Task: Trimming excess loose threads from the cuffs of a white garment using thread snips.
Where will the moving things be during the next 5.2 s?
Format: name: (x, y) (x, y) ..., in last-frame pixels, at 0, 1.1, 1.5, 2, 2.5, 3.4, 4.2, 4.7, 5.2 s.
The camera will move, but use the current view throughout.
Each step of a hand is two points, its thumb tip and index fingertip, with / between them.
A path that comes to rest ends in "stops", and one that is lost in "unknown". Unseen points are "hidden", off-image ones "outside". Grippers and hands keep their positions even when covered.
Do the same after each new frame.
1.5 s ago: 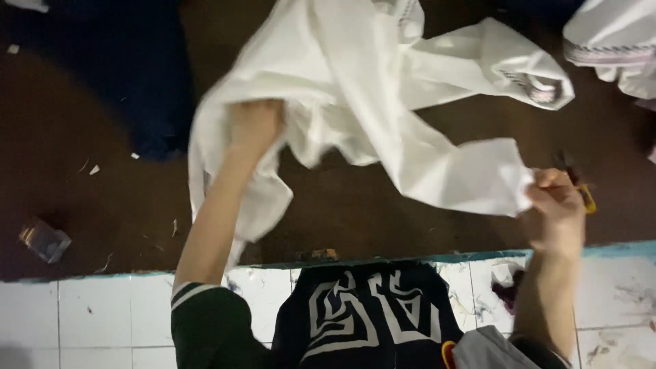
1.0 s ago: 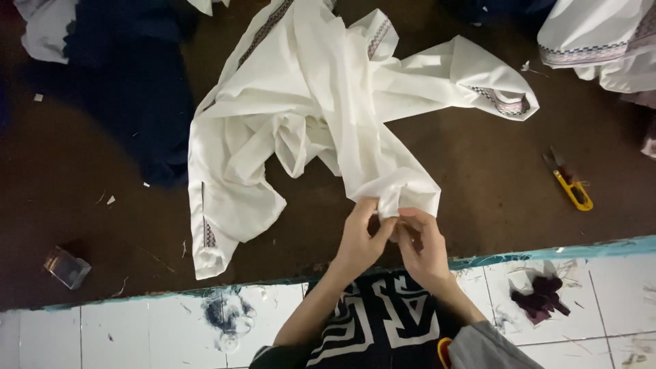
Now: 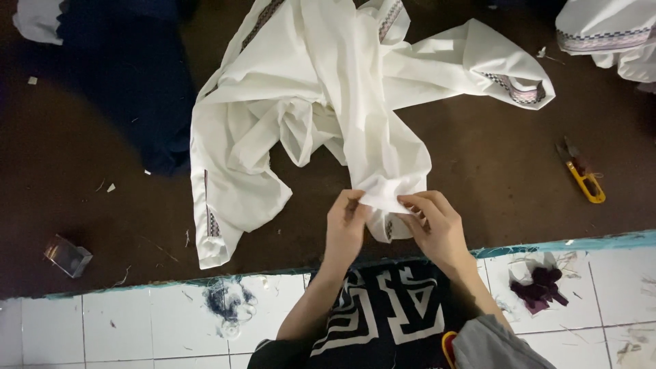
white garment with patterned trim: (340, 103) (326, 116) (332, 104) (326, 103) stops
yellow thread snips: (582, 172) (582, 172) (582, 172) (582, 172) (582, 172) (411, 176) (419, 199) (424, 212) (418, 222)
left hand: (370, 202)/(371, 199) (338, 222)/(333, 209) (364, 214)/(367, 225) (361, 216)/(364, 201) (344, 208)/(335, 185) (310, 231)/(315, 212) (311, 228)/(292, 204) (345, 219)/(339, 196) (369, 232)/(375, 220)
right hand: (403, 210)/(400, 199) (387, 247)/(403, 211) (398, 227)/(397, 224) (431, 201)/(405, 200) (488, 167)/(495, 147) (403, 182)/(402, 178) (436, 175)/(439, 164) (404, 212)/(403, 204) (405, 194)/(399, 186)

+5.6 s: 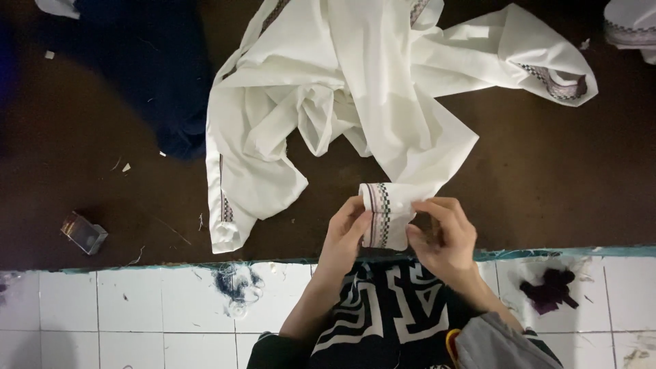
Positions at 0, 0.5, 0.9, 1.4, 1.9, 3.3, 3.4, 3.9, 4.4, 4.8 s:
yellow thread snips: (435, 230) (404, 229) (414, 228) (414, 213) (413, 219) (409, 262) (421, 231) (429, 210) (426, 213) (422, 207)
left hand: (365, 209)/(379, 202) (383, 221)/(391, 209) (383, 206)/(383, 195) (377, 199)/(379, 187) (382, 202)/(383, 192) (387, 203)/(384, 206) (388, 201)/(389, 201) (386, 209)/(390, 193) (387, 214)/(382, 184) (387, 215)/(385, 187)
right hand: (411, 220)/(416, 207) (396, 217)/(395, 214) (400, 222)/(407, 226) (409, 225)/(415, 209) (409, 226)/(411, 215) (407, 263)/(401, 252) (416, 245)/(416, 226) (421, 226)/(431, 205) (411, 228)/(426, 209) (411, 214)/(428, 201)

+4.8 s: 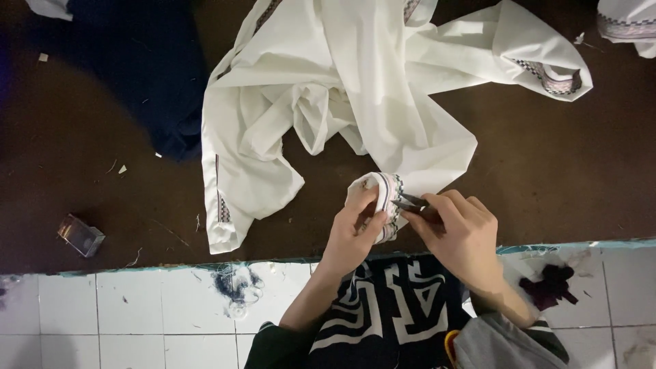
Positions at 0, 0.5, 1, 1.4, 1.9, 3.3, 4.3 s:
yellow thread snips: (418, 205) (411, 205) (405, 204) (402, 205) (408, 214) (413, 211) (415, 205)
left hand: (384, 214)/(381, 186) (379, 204)/(382, 220) (393, 215)/(383, 234) (389, 211)/(377, 233) (380, 217)/(376, 227) (385, 219)/(386, 222) (387, 225)/(386, 207)
right hand: (408, 213)/(424, 199) (402, 214)/(414, 198) (397, 212)/(407, 198) (402, 212)/(403, 203) (402, 223)/(414, 208) (407, 220)/(418, 209) (406, 217)/(419, 198)

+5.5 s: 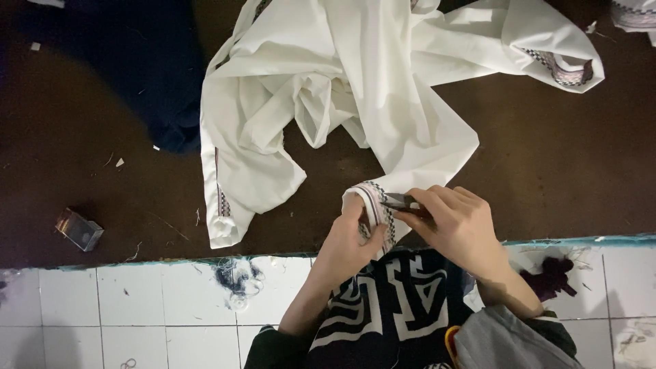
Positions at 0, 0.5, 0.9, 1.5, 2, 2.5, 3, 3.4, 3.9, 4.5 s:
yellow thread snips: (404, 203) (400, 229) (406, 200) (395, 229) (405, 205) (410, 220) (408, 223) (404, 226) (410, 228) (400, 260)
left hand: (385, 225)/(377, 222) (388, 223)/(382, 204) (382, 232)/(371, 208) (385, 231)/(377, 198) (387, 232)/(379, 204) (392, 229)/(387, 212) (388, 221)/(390, 209) (382, 214)/(384, 214) (387, 226)/(389, 222) (381, 216)/(381, 221)
right hand: (403, 212)/(408, 198) (392, 242)/(399, 222) (401, 210)/(409, 196) (390, 234)/(395, 219) (403, 213)/(410, 201) (392, 228)/(403, 208) (397, 230)/(394, 221) (402, 226)/(404, 219) (406, 234)/(403, 228) (401, 262)/(401, 249)

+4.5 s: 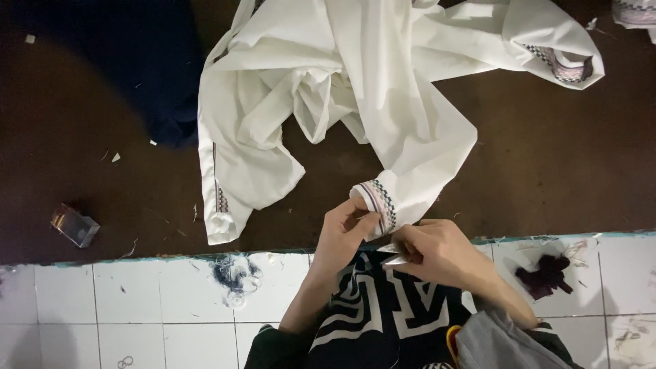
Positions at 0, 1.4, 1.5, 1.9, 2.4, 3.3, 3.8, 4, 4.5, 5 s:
yellow thread snips: (398, 253) (415, 221) (414, 219) (409, 231) (407, 223) (408, 286) (421, 220) (417, 226) (431, 215) (407, 235)
left hand: (379, 210)/(379, 214) (378, 211)/(380, 217) (379, 212)/(381, 214) (378, 211)/(383, 215) (379, 215)/(381, 218) (374, 204)/(374, 206) (390, 216)/(360, 168) (390, 209)/(360, 165) (382, 206)/(354, 156) (364, 180)/(360, 161)
right hand: (399, 256)/(399, 243) (409, 226)/(420, 220) (411, 224)/(422, 217) (402, 231)/(411, 227) (402, 232)/(412, 223) (397, 297)/(394, 275) (404, 225)/(401, 206) (403, 227)/(400, 221) (411, 222)/(413, 204) (406, 232)/(390, 227)

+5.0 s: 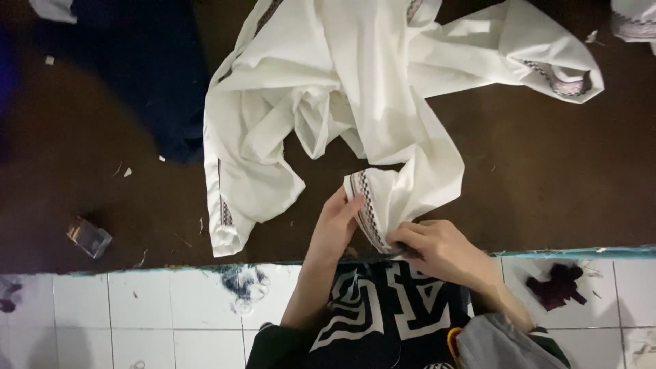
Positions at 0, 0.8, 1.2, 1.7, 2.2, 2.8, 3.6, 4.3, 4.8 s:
white garment with patterned trim: (348, 94) (350, 91) (351, 91) (352, 91) (345, 92) (339, 77) (326, 94) stops
yellow thread snips: (406, 249) (417, 223) (408, 235) (433, 208) (490, 209) (473, 208) (452, 208) (474, 185) (441, 201)
left hand: (363, 194)/(360, 174) (402, 230)/(402, 202) (384, 215)/(392, 209) (406, 250)/(398, 254) (416, 261)/(410, 226) (213, 201)/(247, 149) (400, 215)/(400, 214) (381, 265)/(384, 242) (380, 205)/(385, 200)
right hand: (405, 246)/(389, 241) (398, 225)/(405, 215) (399, 231)/(403, 229) (417, 212)/(420, 210) (462, 220)/(454, 220) (569, 95)/(588, 79) (420, 211)/(426, 199) (446, 182)/(441, 186) (407, 210)/(437, 185)

